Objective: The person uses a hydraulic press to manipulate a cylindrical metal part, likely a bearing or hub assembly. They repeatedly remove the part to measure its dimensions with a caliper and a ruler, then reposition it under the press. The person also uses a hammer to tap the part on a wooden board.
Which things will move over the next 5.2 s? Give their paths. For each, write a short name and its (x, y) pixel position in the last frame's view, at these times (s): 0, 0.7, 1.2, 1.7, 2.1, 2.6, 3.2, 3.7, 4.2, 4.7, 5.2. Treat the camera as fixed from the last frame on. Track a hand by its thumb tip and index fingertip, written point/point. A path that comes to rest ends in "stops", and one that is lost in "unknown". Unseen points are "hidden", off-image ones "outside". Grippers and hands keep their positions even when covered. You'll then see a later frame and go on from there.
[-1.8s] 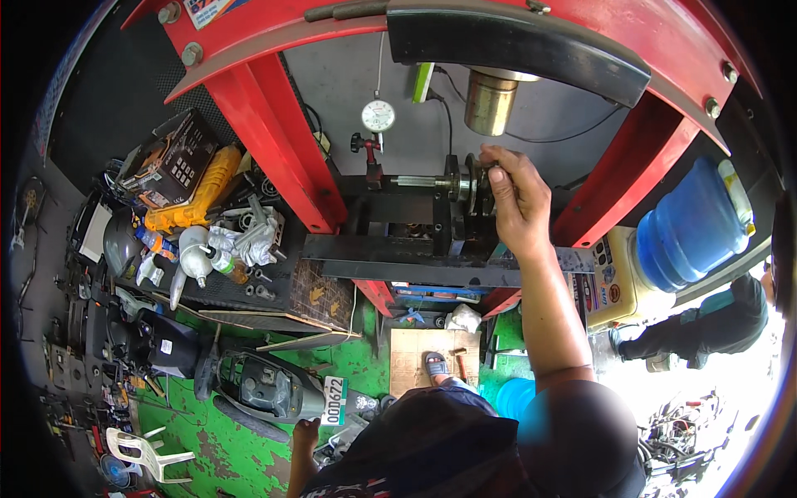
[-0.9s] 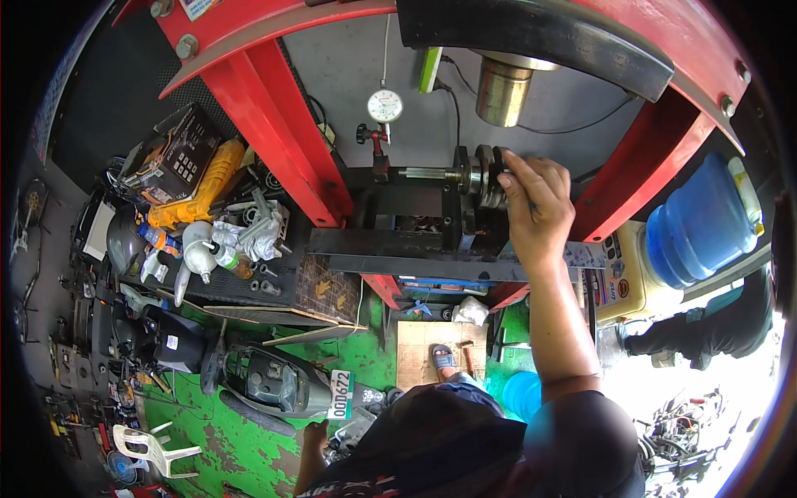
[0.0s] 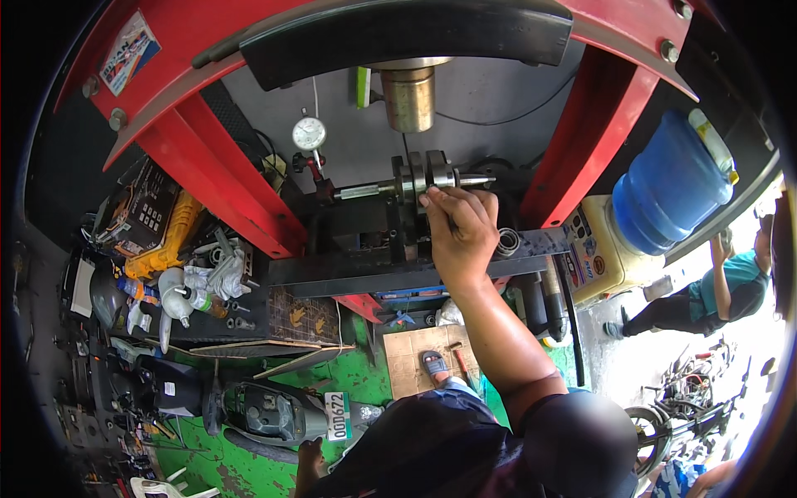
steel crankshaft assembly: (427, 181) (431, 179) (424, 184) (421, 182) (421, 184) (418, 185) (425, 182) (423, 181) (424, 183) (422, 181) (411, 197)
left hand: (324, 451)/(321, 443) (322, 443)/(320, 437) (330, 315)/(324, 300) (356, 213)/(352, 206) (356, 205)/(350, 203) (349, 202)/(350, 204) (351, 203)/(349, 203) (349, 203)/(349, 203) (346, 205)/(346, 204) (347, 206)/(346, 204) (346, 223)/(349, 225)
right hand: (427, 202)/(434, 195) (428, 203)/(435, 198) (434, 205)/(442, 201) (434, 202)/(441, 199) (437, 198)/(443, 196) (440, 198)/(445, 195) (437, 205)/(442, 202) (438, 213)/(443, 210) (436, 223)/(443, 219) (432, 213)/(441, 210) (445, 132)/(447, 170)

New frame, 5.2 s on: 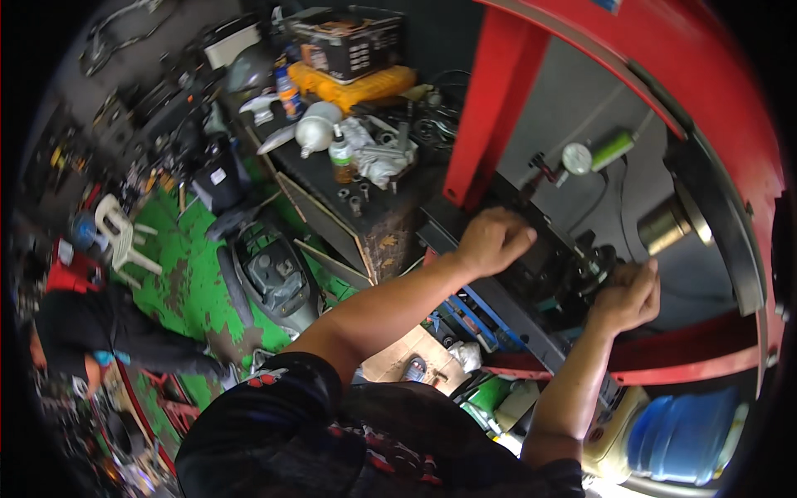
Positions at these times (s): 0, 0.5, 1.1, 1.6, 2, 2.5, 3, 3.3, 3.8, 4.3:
steel crankshaft assembly: (593, 274) (476, 266) (259, 281) (278, 261) (305, 254) (282, 293) (245, 334) (240, 327) (242, 329) (246, 277)
silver vernier caliper: hidden hidden hidden hidden hidden (376, 126) (369, 148) (366, 141) (364, 127) (353, 39)
left hand: (531, 236)/(525, 237) (450, 233)/(489, 236) (229, 264)/(257, 255) (247, 237)/(277, 234) (284, 228)/(314, 225) (255, 274)/(287, 269) (216, 325)/(242, 312) (211, 321)/(236, 308) (216, 322)/(241, 309) (217, 269)/(240, 258)
right hand: (652, 264)/(627, 284) (479, 333)/(484, 349) (281, 263)/(285, 249) (393, 305)/(402, 305) (468, 307)/(475, 300) (379, 225)/(383, 210) (373, 144)/(373, 136) (398, 128)/(402, 123) (370, 145)/(375, 138) (345, 63)/(345, 64)

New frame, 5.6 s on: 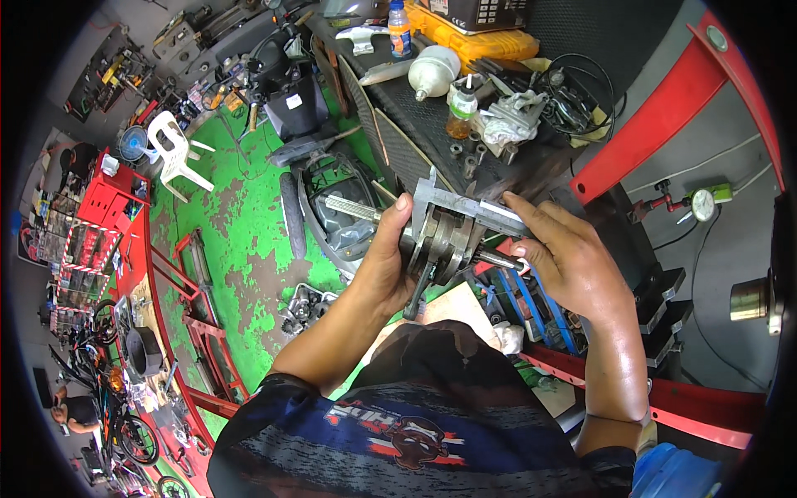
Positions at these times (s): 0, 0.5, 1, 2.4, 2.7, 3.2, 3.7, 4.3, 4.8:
steel crankshaft assembly: (442, 240) (448, 250) (452, 256) (451, 271) (453, 273) (458, 269) (461, 258) (485, 255) (482, 249)
silver vernier caliper: (476, 210) (482, 220) (486, 230) (484, 258) (485, 258) (491, 256) (524, 233) (560, 212) (556, 220)
left hand: (393, 190)/(446, 206) (403, 199)/(449, 211) (410, 213)/(455, 220) (405, 250)/(448, 217) (409, 253)/(453, 218) (417, 249)/(458, 218) (414, 209)/(470, 224) (454, 212)/(500, 179) (465, 195)/(495, 219)
right hand: (519, 251)/(513, 198) (529, 261)/(520, 207) (530, 271)/(525, 216) (526, 297)/(529, 237) (533, 294)/(534, 236) (530, 299)/(535, 238) (525, 257)/(540, 246) (538, 246)/(521, 265) (547, 240)/(567, 242)

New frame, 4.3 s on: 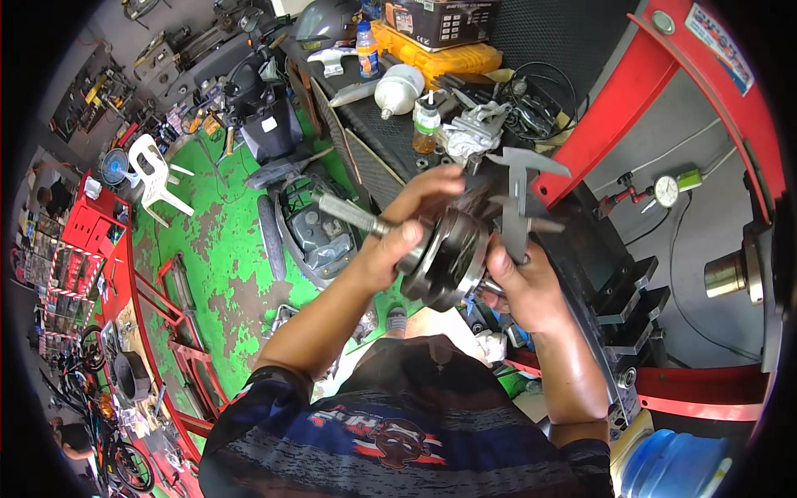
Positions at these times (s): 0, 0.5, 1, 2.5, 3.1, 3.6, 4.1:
steel crankshaft assembly: (446, 258) (448, 254) (453, 246) (449, 263) (452, 266) (445, 269) (443, 274)
silver vernier caliper: (516, 212) (517, 221) (512, 219) (482, 235) (483, 238) (479, 246) (474, 252)
left hand: (411, 218)/(458, 186) (427, 204)/(458, 226) (426, 203)/(463, 215) (412, 219)/(453, 240) (415, 223)/(454, 242) (403, 231)/(447, 229) (398, 247)/(441, 219)
right hand: (495, 245)/(484, 265) (509, 241)/(530, 242) (490, 237)/(482, 236) (515, 270)/(518, 230) (512, 278)/(516, 231) (514, 288)/(521, 235) (512, 297)/(520, 240)

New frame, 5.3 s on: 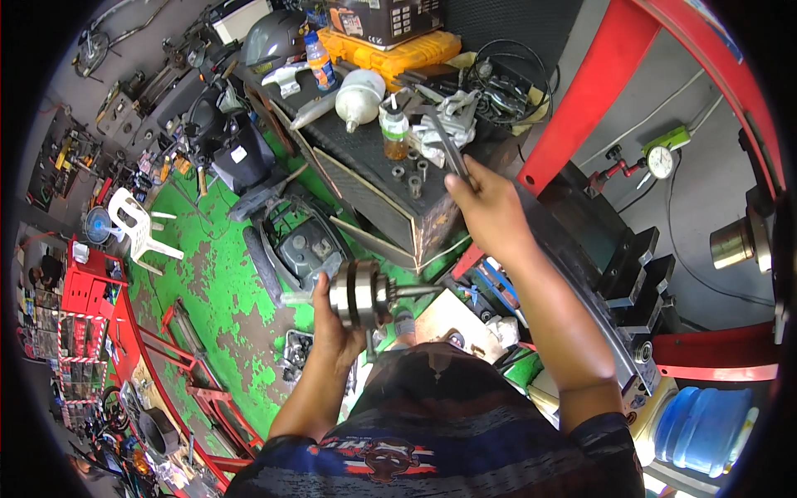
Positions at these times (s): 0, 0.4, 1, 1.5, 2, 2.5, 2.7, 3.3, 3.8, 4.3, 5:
steel crankshaft assembly: (361, 295) (313, 316) (296, 331) (299, 336) (335, 257) (415, 310) (434, 361) (446, 380) (451, 347) (440, 338) (441, 339)
silver vernier caliper: (451, 152) (443, 97) (449, 111) (453, 124) (453, 124) hidden hidden hidden hidden hidden hidden
flat rectangular steel plate: hidden (428, 77) (428, 77) (434, 72) (414, 76) (458, 315) (472, 385) (466, 385) (464, 352) (452, 345) (449, 346)
left hand: (316, 271)/(365, 264) (276, 303)/(309, 292) (272, 318)/(289, 307) (268, 328)/(290, 317) (304, 235)/(340, 239) (401, 293)/(404, 297) (434, 348)/(427, 346) (451, 375)/(440, 367) (456, 344)/(447, 336) (445, 335)/(435, 328) (446, 337)/(437, 330)
right hand: (455, 182)/(464, 169) (452, 107)/(457, 107) (426, 69)/(444, 67) (443, 71)/(451, 76) (451, 98)/(456, 95) (455, 340)/(465, 321) (466, 390)/(478, 372) (454, 396)/(459, 388) (455, 359)/(459, 354) (463, 366)/(470, 368) (465, 363)/(459, 370)

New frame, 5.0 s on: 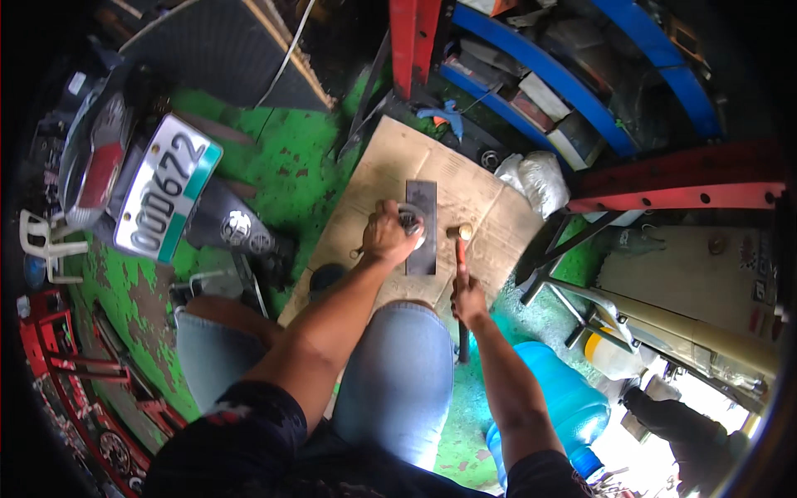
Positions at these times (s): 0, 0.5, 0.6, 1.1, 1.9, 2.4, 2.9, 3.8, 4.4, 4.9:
steel crankshaft assembly: (407, 224) (404, 224) (404, 221) (382, 222) hidden hidden hidden hidden hidden hidden
brass hammer with red handle: (462, 265) (545, 273) (453, 257) (487, 256) stops
left hand: (416, 218)/(394, 206) (412, 218)/(389, 204) (412, 221)/(390, 205) (383, 203)/(368, 201) unknown
right hand: (475, 266)/(464, 286) (506, 268)/(482, 264) (462, 261)/(453, 275) (424, 246)/(449, 231) unknown

